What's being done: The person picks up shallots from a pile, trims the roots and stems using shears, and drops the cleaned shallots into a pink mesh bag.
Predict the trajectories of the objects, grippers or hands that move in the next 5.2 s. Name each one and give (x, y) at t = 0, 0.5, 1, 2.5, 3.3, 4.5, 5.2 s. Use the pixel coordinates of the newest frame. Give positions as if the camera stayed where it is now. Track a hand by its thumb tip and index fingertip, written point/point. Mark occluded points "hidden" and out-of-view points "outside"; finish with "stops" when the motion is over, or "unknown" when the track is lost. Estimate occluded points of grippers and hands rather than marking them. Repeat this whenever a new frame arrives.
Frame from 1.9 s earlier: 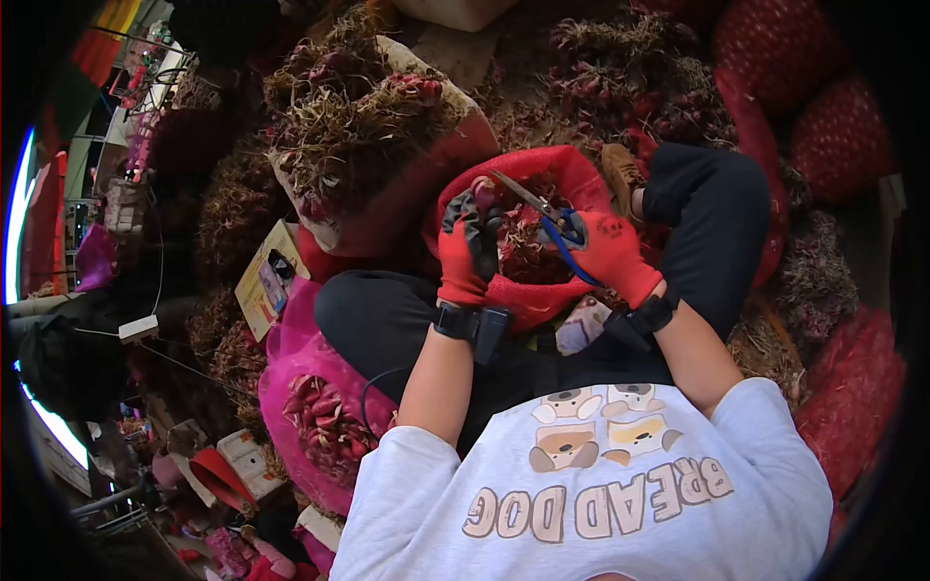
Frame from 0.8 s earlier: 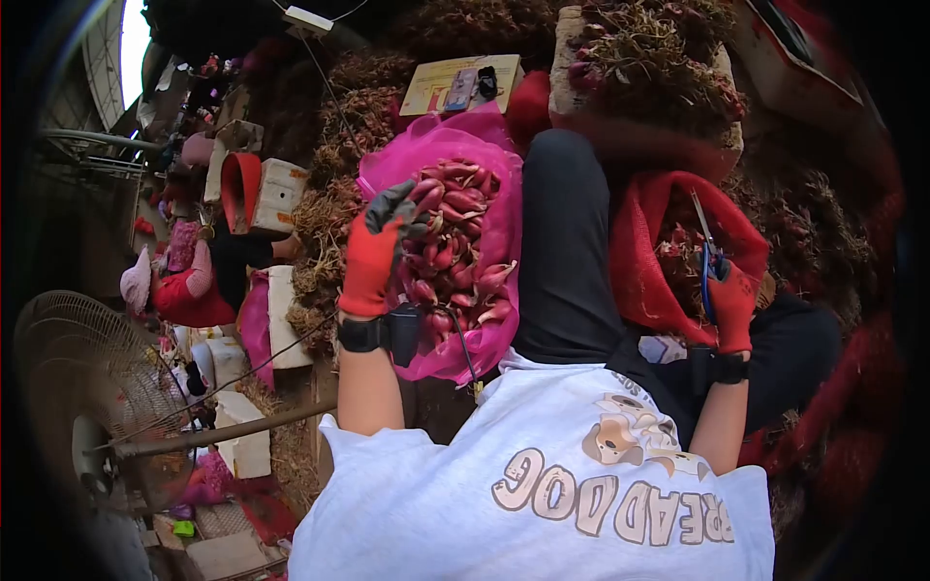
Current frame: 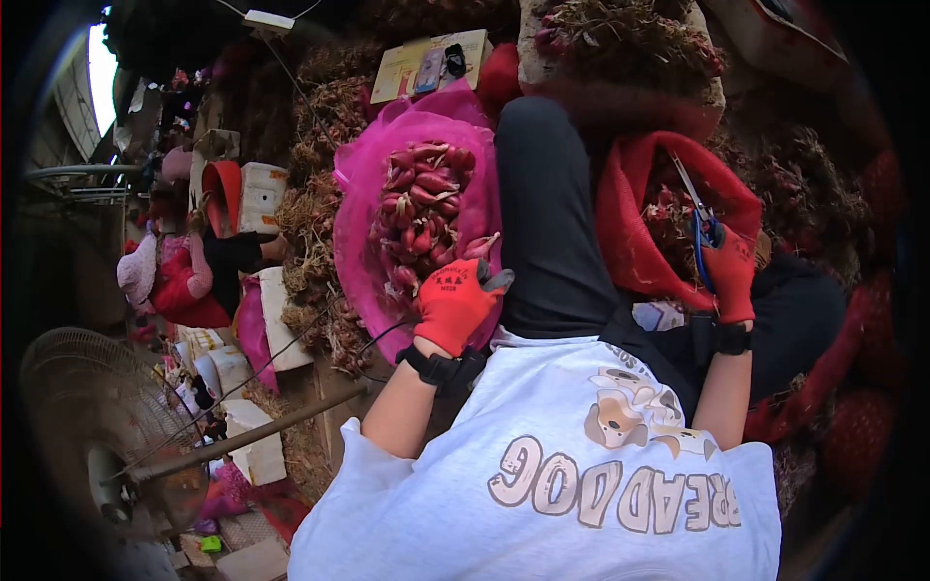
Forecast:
blue-handled shears: (700, 215) (699, 218) (717, 222) (656, 94) (623, 53) (592, 37) (615, 36)
pink mesh bag: (418, 221) (443, 203) (435, 171) stops
small shallot cluster: hidden hidden hidden (553, 23) (556, 25) (558, 16) (577, 21)
left hand: (503, 281)/(482, 285) (537, 277)/(543, 254) (526, 123)/(515, 110) (568, 30)/(561, 38) (559, 33)/(562, 35) (549, 6)/(554, 15) (565, 35)/(570, 19)
right hand: (701, 239)/(712, 230) (698, 243)/(712, 233) (711, 237)/(727, 236) (647, 107)/(649, 120) (626, 61)/(619, 67) (586, 41)/(574, 54) (616, 55)/(619, 64)

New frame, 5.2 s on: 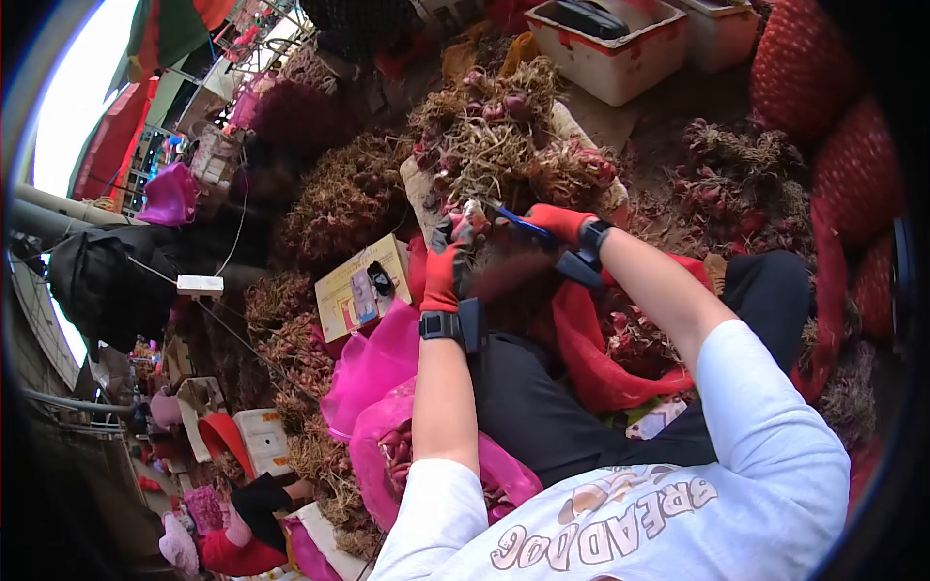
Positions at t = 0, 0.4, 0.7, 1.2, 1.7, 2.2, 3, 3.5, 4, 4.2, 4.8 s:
blue-handled shears: (507, 215) (680, 264) (707, 284) (659, 306) (680, 291) (697, 280) (675, 299) (690, 285) (678, 295) (688, 283) (691, 283)
small shallot cluster: (468, 216) (653, 306) (675, 327) (636, 293) (659, 311) (662, 308) (652, 304) (660, 313) (657, 317) (663, 328) (667, 313)
left hand: (465, 239)/(461, 217) (651, 326)/(658, 299) (664, 338)/(677, 318) (634, 298)/(641, 293) (653, 339)/(656, 305) (651, 324)/(659, 305) (655, 323)/(655, 296) (658, 341)/(652, 299) (653, 321)/(658, 318) (649, 320)/(658, 320) (644, 317)/(647, 312)
right hand: (518, 238)/(524, 238) (673, 304)/(663, 299) (690, 312)/(683, 302) (662, 330)/(663, 324) (671, 311)/(669, 298) (688, 306)/(678, 304) (669, 320)/(665, 322) (680, 307)/(668, 302) (669, 315)/(662, 310) (676, 305)/(669, 303) (684, 298)/(669, 297)

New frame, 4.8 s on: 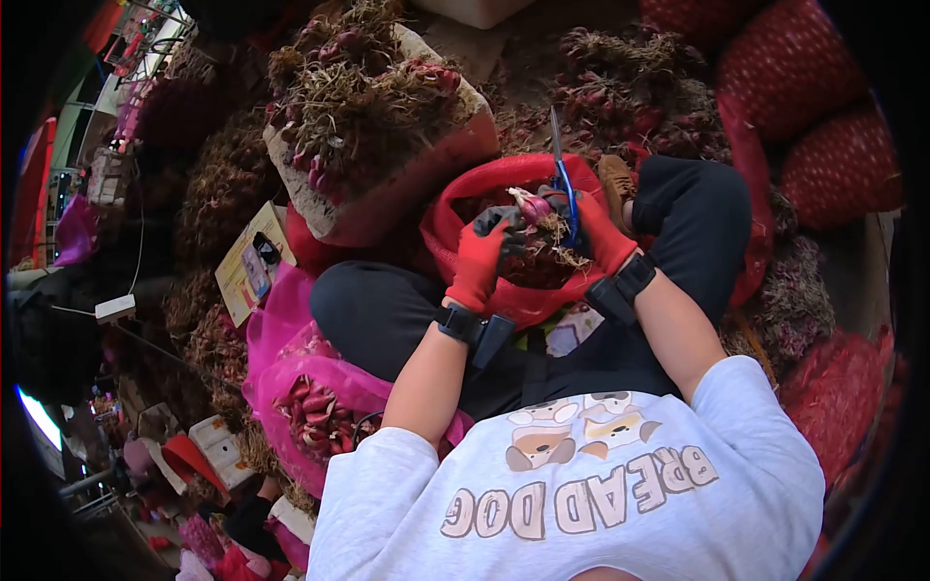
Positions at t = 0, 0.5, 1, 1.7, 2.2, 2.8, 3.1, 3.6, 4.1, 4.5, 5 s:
blue-handled shears: (561, 173) (525, 194) (560, 178) (537, 202) (538, 197) (578, 175) (575, 175) (566, 168) (580, 161) (569, 164) (574, 176)
small shallot cluster: (536, 209) (517, 217) (537, 217) (536, 244) (533, 244) (541, 197) (540, 198) (534, 201) (543, 190) (545, 205) (544, 207)
left hand: (509, 218)/(514, 213) (512, 237)/(517, 236) (513, 223)/(520, 224) (516, 225)/(517, 217) (505, 227)/(512, 206) (531, 229)/(523, 196) (528, 234)/(528, 216) (520, 228)/(522, 218) (512, 218)/(515, 211) (528, 231)/(525, 222) (538, 236)/(532, 225)
right hand: (553, 190)/(538, 192) (525, 220)/(531, 200) (555, 199)/(541, 199) (543, 222)/(523, 219) (547, 222)/(524, 220) (564, 190)/(554, 188) (562, 192)/(544, 192) (549, 196)/(546, 188) (556, 200)/(544, 185) (560, 189)/(542, 182) (566, 201)/(548, 195)

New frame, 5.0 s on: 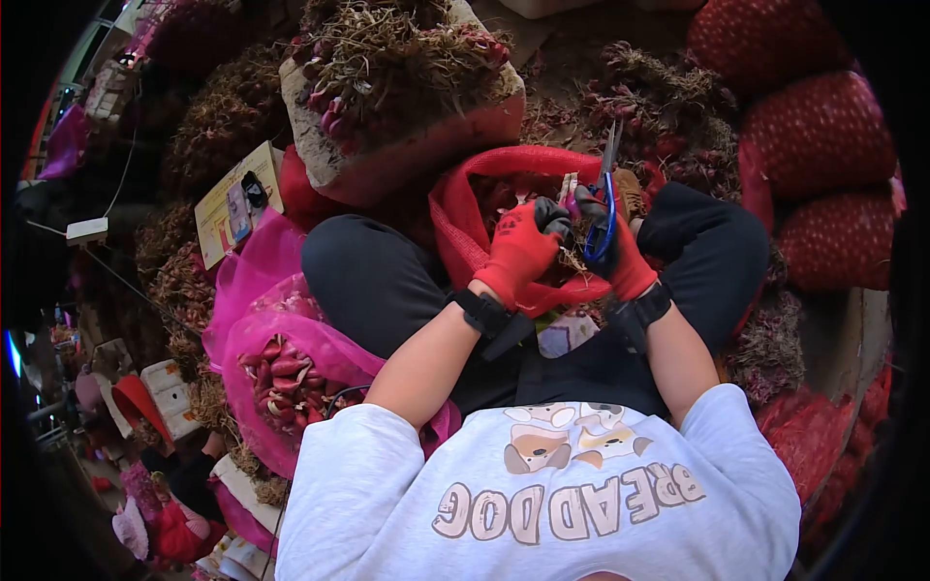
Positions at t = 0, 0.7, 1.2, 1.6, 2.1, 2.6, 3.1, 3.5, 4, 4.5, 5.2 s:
left hand: (560, 231)/(557, 218) (567, 245)/(567, 230) (548, 201)/(537, 168) (557, 227)/(549, 189) (562, 222)/(558, 194) (559, 224)/(547, 197) (553, 218)/(547, 199) (546, 194)/(550, 175) (557, 225)/(554, 205) (552, 213)/(543, 199) (541, 208)/(542, 203)
right hand: (595, 202)/(575, 192) (593, 176)/(579, 177) (594, 189)/(579, 189) (573, 205)/(566, 188) (594, 184)/(588, 186) (574, 200)/(569, 187) (565, 206)/(569, 192) (601, 188)/(589, 184) (569, 206)/(570, 187) (573, 202)/(571, 188) (579, 202)/(573, 188)

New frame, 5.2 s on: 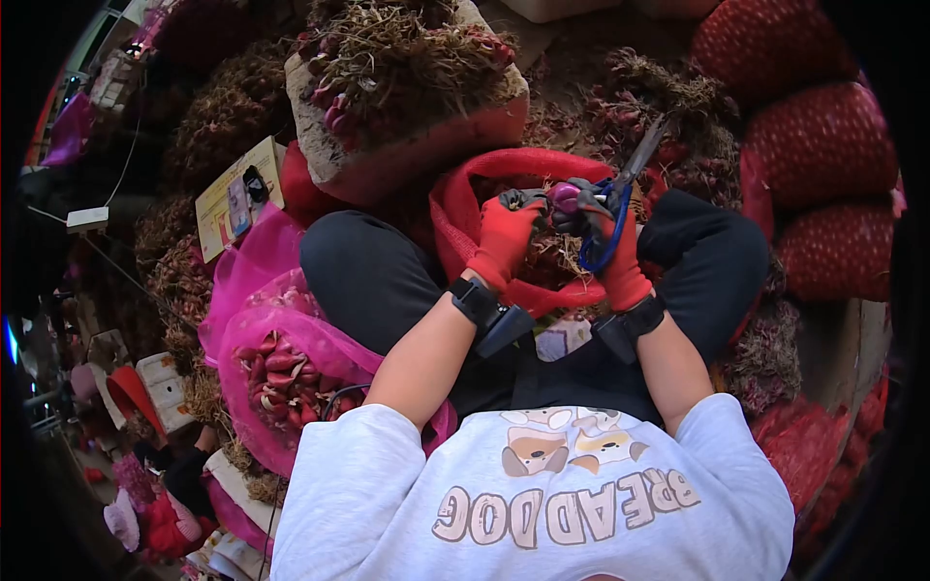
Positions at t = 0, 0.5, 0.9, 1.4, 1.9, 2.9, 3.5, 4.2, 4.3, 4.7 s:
blue-handled shears: (625, 184) (624, 175) (657, 187) (639, 173) (619, 186) (618, 181) (568, 214) (580, 222) (581, 227) (595, 225)
small shallot cluster: (562, 198) (569, 191) (611, 178) (589, 178) (562, 199) (557, 205) (515, 177) (527, 188) (544, 187) (535, 186)
left hand: (542, 210)/(543, 205) (551, 206)/(552, 199) (564, 225)/(562, 208) (542, 200)/(550, 198) (558, 213)/(552, 182) (558, 212)/(566, 193) (517, 206)/(520, 176) (535, 198)/(539, 167) (543, 213)/(552, 184) (530, 215)/(540, 198)
right hand: (580, 205)/(575, 191) (593, 196)/(578, 181) (636, 186)/(621, 175) (600, 193)/(597, 165) (586, 206)/(584, 189) (600, 218)/(590, 215) (558, 250)/(581, 216) (581, 241)/(589, 233) (579, 256)/(580, 247) (591, 256)/(619, 231)

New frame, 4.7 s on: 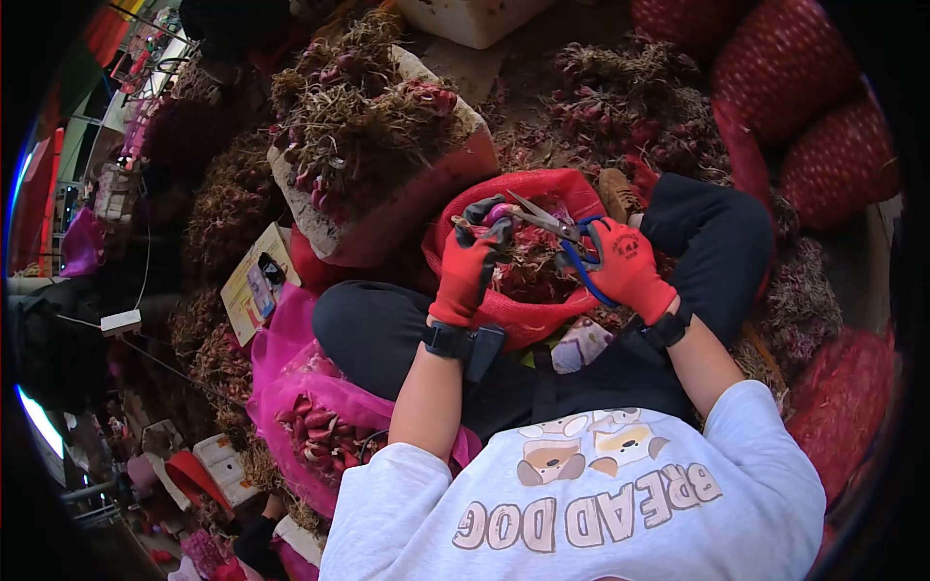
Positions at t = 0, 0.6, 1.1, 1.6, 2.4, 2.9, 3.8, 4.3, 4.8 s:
blue-handled shears: (564, 234) (559, 242) (552, 238) (557, 245) (561, 226) (556, 231) (554, 238) (570, 233) (531, 248)
small shallot cluster: (497, 215) (494, 220) (489, 218) (494, 221) (496, 209) (480, 215) (485, 210) (392, 273) (306, 408)
left hand: (500, 243)/(505, 225) (505, 231)/(507, 214) (474, 224)/(492, 220) (493, 249)/(497, 215) (499, 228)/(488, 195) (490, 231)/(487, 213) (490, 221)/(479, 197) (375, 329)/(345, 291) (284, 394)/(286, 366)
right hand: (567, 264)/(589, 232) (564, 261)/(582, 247) (554, 266)/(576, 240) (565, 263)/(574, 253) (557, 255)/(563, 243) (566, 259)/(582, 231) (559, 263)/(565, 248) (562, 248)/(568, 234) (536, 275)/(533, 257)

